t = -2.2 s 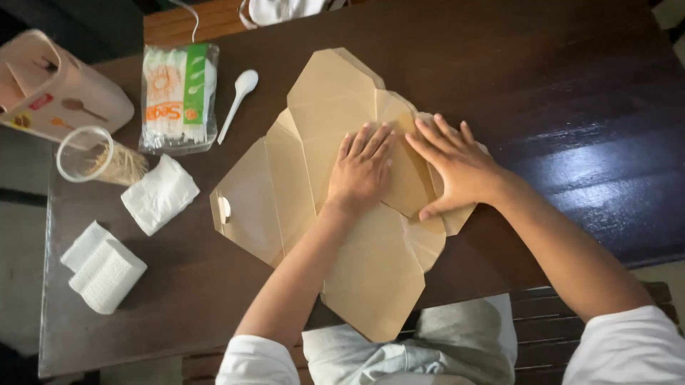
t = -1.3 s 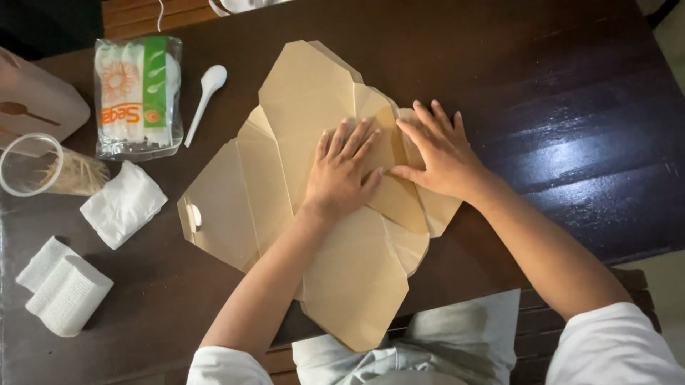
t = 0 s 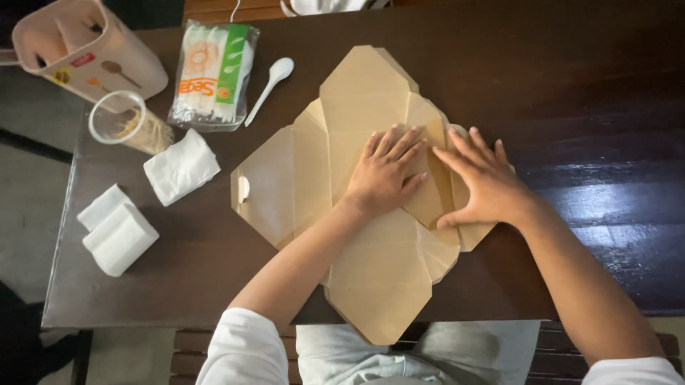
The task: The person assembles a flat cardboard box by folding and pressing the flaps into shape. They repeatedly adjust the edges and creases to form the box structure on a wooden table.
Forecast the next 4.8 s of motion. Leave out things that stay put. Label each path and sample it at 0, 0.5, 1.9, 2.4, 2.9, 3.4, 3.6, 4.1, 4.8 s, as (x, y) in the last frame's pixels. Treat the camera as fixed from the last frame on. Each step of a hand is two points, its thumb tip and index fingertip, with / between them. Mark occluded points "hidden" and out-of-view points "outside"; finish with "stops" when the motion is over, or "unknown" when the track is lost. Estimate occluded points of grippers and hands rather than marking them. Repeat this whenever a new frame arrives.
left hand: (425, 177)/(425, 144) (422, 175)/(425, 143) (421, 169)/(422, 142) (416, 164)/(423, 140) (413, 164)/(423, 140) (426, 181)/(423, 140) (409, 162)/(422, 138) (418, 171)/(421, 139) (416, 168)/(421, 138)
right hand: (439, 230)/(434, 152) (435, 181)/(442, 134) (433, 194)/(429, 146) (432, 212)/(431, 149) (434, 189)/(434, 148) (434, 184)/(439, 146) (437, 223)/(437, 153) (432, 186)/(440, 144) (433, 222)/(436, 152)

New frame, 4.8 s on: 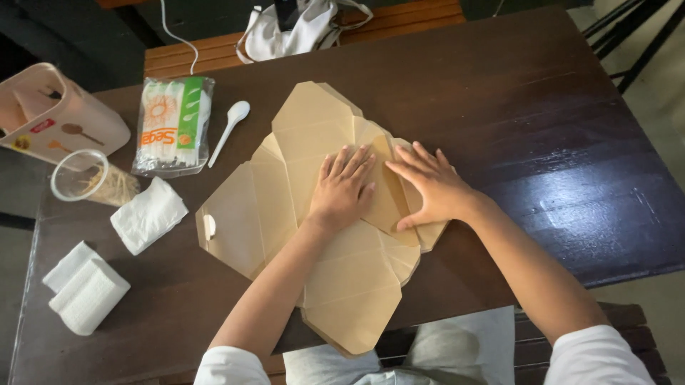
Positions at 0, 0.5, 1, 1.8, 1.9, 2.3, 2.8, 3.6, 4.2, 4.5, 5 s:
left hand: (372, 185)/(373, 158) (383, 197)/(374, 159) (382, 198)/(373, 158) (389, 215)/(380, 163) (388, 214)/(380, 164) (388, 216)/(380, 166) stops
right hand: (396, 233)/(389, 168) (388, 203)/(392, 159) (405, 239)/(389, 162) (399, 176)/(394, 167) (403, 171)/(396, 161) (402, 161)/(401, 158) (401, 178)/(400, 174) (401, 156)/(397, 154) (415, 226)/(417, 228) (421, 237)/(425, 238) (421, 242)/(425, 246)

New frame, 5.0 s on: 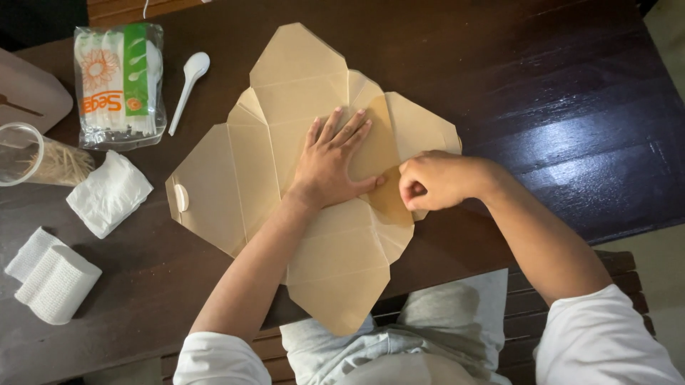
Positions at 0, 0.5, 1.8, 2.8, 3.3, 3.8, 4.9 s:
right hand: (411, 208)/(416, 210) (410, 216)/(416, 220) (392, 128)/(387, 121) (394, 146)/(398, 148) (389, 118)/(388, 118) (399, 172)/(399, 177) (401, 173)/(404, 176)

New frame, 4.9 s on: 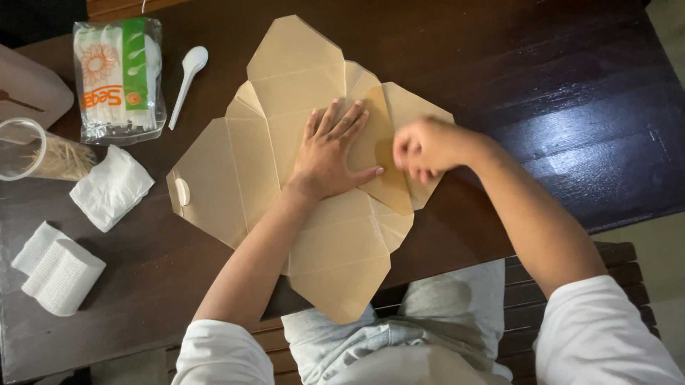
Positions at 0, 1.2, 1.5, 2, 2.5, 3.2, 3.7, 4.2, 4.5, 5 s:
right hand: (399, 164)/(402, 167) (392, 114)/(392, 117) (389, 117)/(389, 121) (386, 96)/(383, 97) (388, 120)/(388, 121) (389, 140)/(396, 139) (391, 98)/(389, 99) (385, 116)/(387, 116) (387, 110)/(382, 104) (390, 112)/(385, 106)

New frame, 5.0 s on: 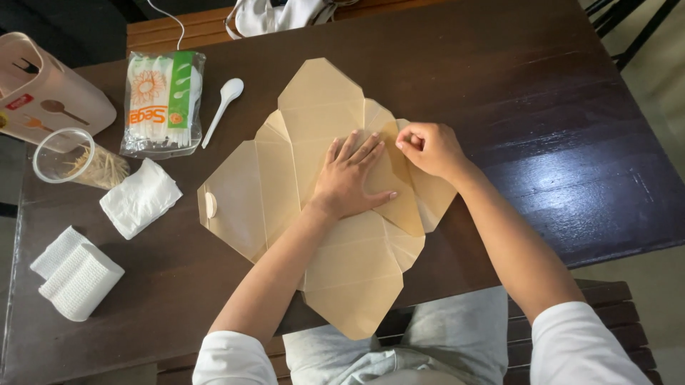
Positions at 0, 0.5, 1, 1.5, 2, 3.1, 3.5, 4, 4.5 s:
right hand: (404, 145)/(399, 140) (399, 143)/(395, 139) (407, 173)/(408, 171) (401, 151)/(400, 152) (401, 160)/(403, 161) (403, 164)/(409, 164) (402, 167)/(405, 166) (403, 142)/(403, 140) (404, 164)/(404, 162)

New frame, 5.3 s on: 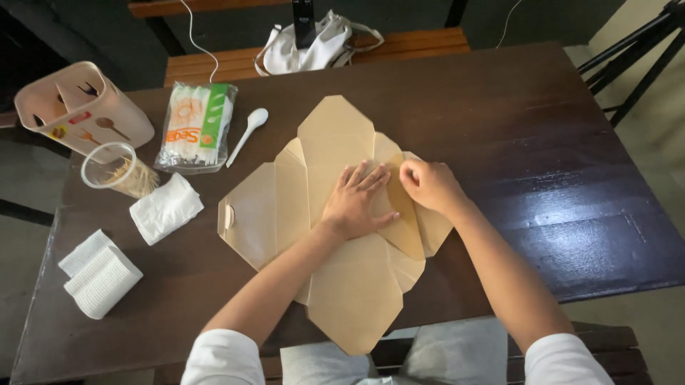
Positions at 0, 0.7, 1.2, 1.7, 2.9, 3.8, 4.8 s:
right hand: (402, 178)/(404, 178) (403, 187)/(405, 187) (405, 185)/(407, 187) (403, 176)/(404, 178) (404, 192)/(409, 193) (409, 213)/(417, 213) (427, 241)/(431, 241)

